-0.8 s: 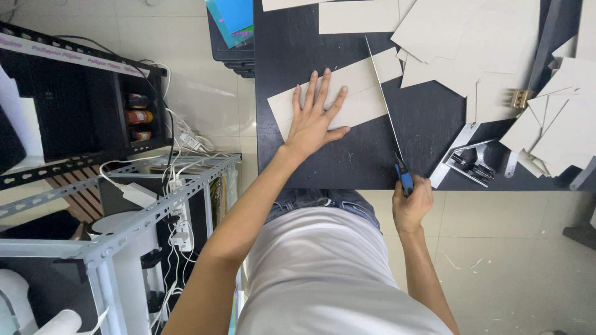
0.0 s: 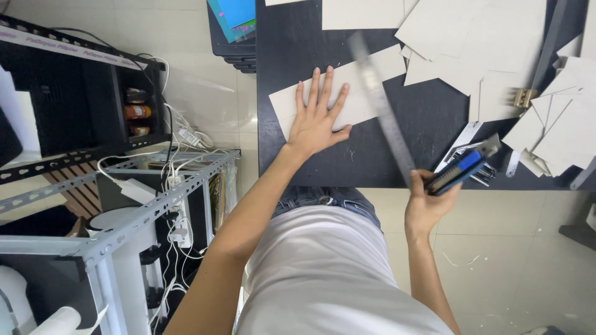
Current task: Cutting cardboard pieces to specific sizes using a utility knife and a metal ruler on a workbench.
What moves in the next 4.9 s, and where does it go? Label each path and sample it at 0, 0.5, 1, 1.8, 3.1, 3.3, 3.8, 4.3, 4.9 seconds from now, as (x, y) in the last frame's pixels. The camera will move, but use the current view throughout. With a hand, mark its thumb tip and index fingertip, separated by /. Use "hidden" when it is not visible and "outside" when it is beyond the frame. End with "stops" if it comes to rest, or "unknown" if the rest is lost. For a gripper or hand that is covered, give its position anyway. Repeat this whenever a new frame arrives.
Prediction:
metal ruler: (385, 112) (356, 116) (354, 111) (361, 108) (359, 109) stops
blue utility knife: (463, 166) (383, 148) (377, 140) (376, 136) (375, 136) (374, 136) (375, 137) (378, 134) (360, 82)
left hand: (351, 128)/(350, 87) (355, 117)/(338, 78) (356, 119)/(338, 74) (358, 120)/(343, 74) (356, 120)/(341, 74) (356, 120)/(341, 74) (356, 121)/(341, 74) (355, 121)/(343, 72) (352, 108)/(343, 73)
right hand: (413, 174)/(428, 173) (375, 173)/(391, 170) (382, 164)/(385, 137) (386, 167)/(383, 135) (386, 168)/(382, 136) (386, 169)/(382, 135) (383, 166)/(381, 135) (387, 160)/(386, 128) (369, 115)/(361, 83)

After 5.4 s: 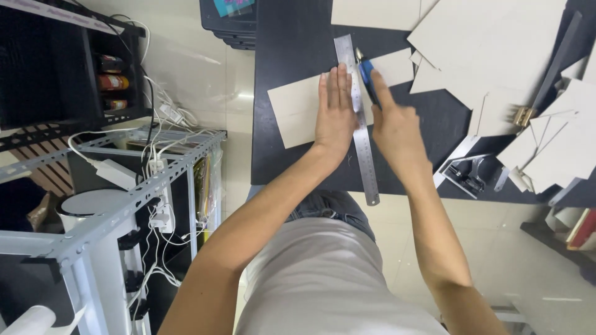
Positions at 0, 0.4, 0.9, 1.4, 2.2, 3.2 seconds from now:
metal ruler: (359, 120) (358, 120) (357, 125) (355, 127) (353, 144) (353, 144)
blue utility knife: (369, 77) (379, 154) (365, 93) (372, 82) (368, 50) (454, 93)
long cardboard strip: (312, 91) (312, 91) (312, 91) (312, 91) (312, 91) (279, 97)
small cardboard offcuts: hidden hidden hidden hidden (380, 100) (403, 136)
left hand: (358, 123)/(350, 78) (357, 127)/(349, 79) (359, 122)/(349, 81) (357, 123)/(349, 81) (343, 137)/(343, 83) (275, 103)/(273, 94)
right hand: (380, 114)/(376, 78) (392, 186)/(382, 155) (373, 129)/(367, 93) (382, 116)/(381, 81) (373, 93)/(382, 64) (406, 130)/(440, 115)

